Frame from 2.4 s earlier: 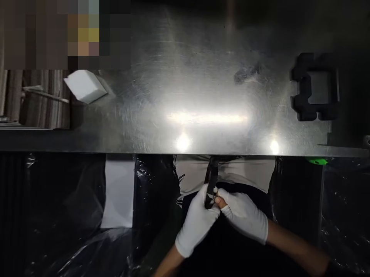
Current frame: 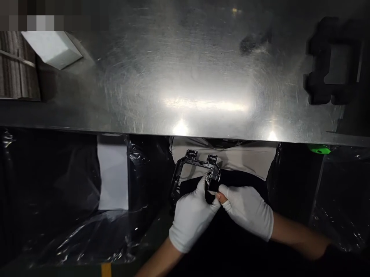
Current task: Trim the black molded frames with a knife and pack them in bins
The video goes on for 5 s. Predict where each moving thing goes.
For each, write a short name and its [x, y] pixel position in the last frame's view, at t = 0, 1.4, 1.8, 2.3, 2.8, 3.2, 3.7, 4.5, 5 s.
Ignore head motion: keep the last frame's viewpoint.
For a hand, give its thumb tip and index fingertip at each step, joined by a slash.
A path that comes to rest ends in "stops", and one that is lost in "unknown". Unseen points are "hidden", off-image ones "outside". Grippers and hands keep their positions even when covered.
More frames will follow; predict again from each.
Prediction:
black molded frame: [195, 178] [119, 192] [141, 88] [156, 91] [109, 101] [36, 168] outside [167, 186] [164, 188]
metal utility knife: [217, 195] [272, 172] [200, 122] [200, 114] [230, 78] [240, 88] stops
white sponge block: [53, 48] [53, 48] [53, 48] [53, 48] [53, 48] [53, 48] [82, 63] [168, 165] [160, 188]
left hand: [216, 193]/[204, 178] [115, 182]/[141, 213] [132, 65]/[145, 102] [149, 65]/[165, 110] [70, 71]/[86, 128] outside/[16, 202] unknown
right hand: [217, 194]/[221, 198] [270, 165]/[261, 173] [200, 121]/[197, 111] [202, 111]/[201, 108] [227, 86]/[225, 71] [119, 115]/[127, 130] [74, 75]/[71, 67] [162, 184]/[144, 163] [156, 191]/[140, 169]

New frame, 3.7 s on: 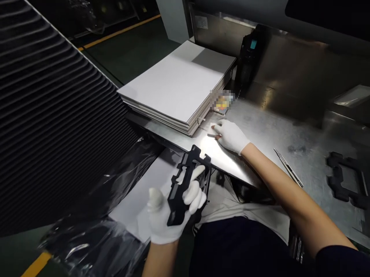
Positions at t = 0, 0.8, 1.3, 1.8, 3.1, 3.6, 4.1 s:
black molded frame: [188, 185] [222, 210] [218, 211] [218, 210] [221, 191] [215, 205] [208, 207]
white sponge block: [214, 129] [234, 194] [226, 208] [225, 203] [223, 217] [224, 202] [216, 196]
left hand: [157, 188]/[204, 170] [222, 237]/[227, 209] [216, 242]/[224, 216] [216, 241]/[224, 220] [222, 228]/[226, 211] [219, 229]/[224, 209] [211, 232]/[214, 204]
right hand: [215, 135]/[213, 131] [230, 206]/[228, 186] [226, 209]/[223, 189] [223, 209]/[220, 189] [221, 221]/[217, 202] [218, 219]/[213, 201] [210, 219]/[206, 207]

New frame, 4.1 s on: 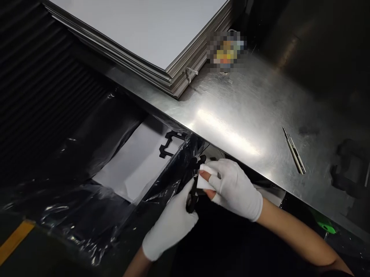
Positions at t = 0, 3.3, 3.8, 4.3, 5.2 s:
black molded frame: [195, 186] [154, 132] stops
black molded frame: [350, 169] [350, 169] [332, 162] [222, 195] [230, 191]
metal utility knife: [294, 151] [294, 151] [294, 151] [299, 138] [228, 204]
white sponge block: [205, 178] [203, 71] stops
right hand: [195, 205]/[191, 191] [315, 154]/[330, 147] [289, 199]/[300, 183] [298, 146]/[292, 149] [229, 202]/[229, 211]

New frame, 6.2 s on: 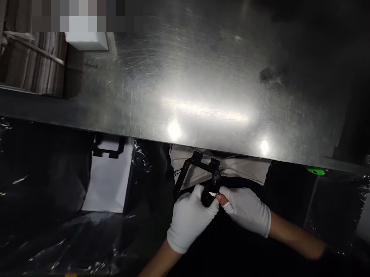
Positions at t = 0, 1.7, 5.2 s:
metal utility knife: [217, 196] [271, 182] hidden
right hand: [217, 196]/[221, 202] [274, 179]/[266, 195] outside

